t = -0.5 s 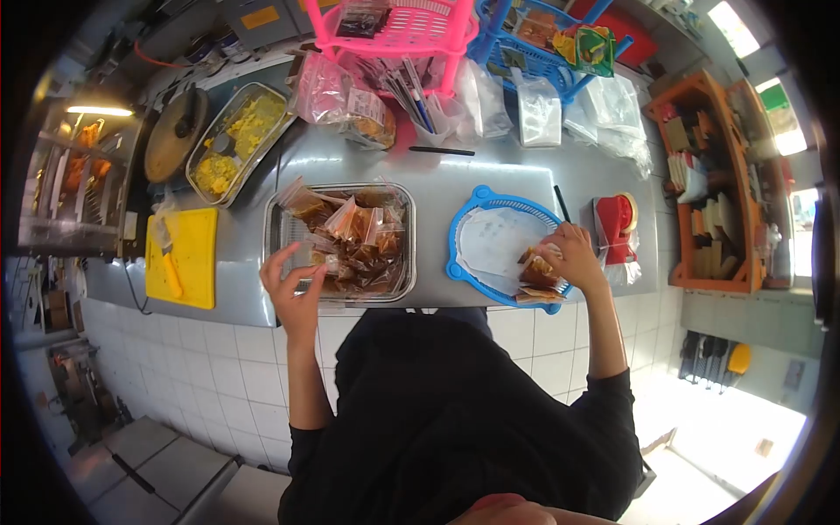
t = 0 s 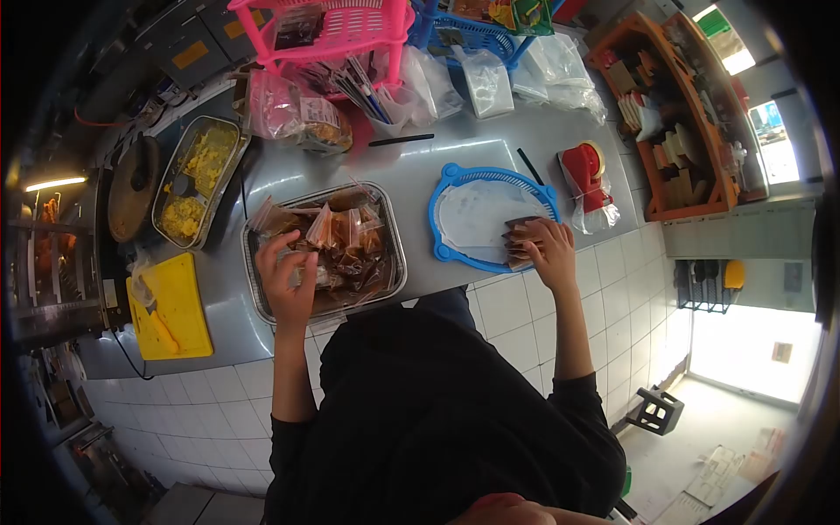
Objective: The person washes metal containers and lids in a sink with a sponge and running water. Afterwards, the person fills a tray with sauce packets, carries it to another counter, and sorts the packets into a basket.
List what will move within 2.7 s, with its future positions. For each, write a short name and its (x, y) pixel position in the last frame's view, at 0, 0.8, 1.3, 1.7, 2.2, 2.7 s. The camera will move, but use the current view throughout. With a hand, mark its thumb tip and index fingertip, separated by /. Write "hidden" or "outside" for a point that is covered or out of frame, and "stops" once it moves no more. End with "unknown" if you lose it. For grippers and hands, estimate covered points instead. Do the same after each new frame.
stack of brown sauce packets: (522, 241) (521, 241) (502, 255) stops
brown sauce packet: hidden hidden hidden (361, 232) (336, 307) (362, 265)
left hand: (313, 256)/(308, 259) (306, 271)/(301, 276) (310, 258)/(299, 247) (341, 252)/(334, 237) (300, 250)/(303, 241) (338, 263)/(336, 244)
right hand: (524, 243)/(534, 223) (520, 254)/(534, 233) (494, 231)/(493, 214) (375, 231)/(366, 216) (349, 286)/(343, 273) (374, 249)/(370, 239)

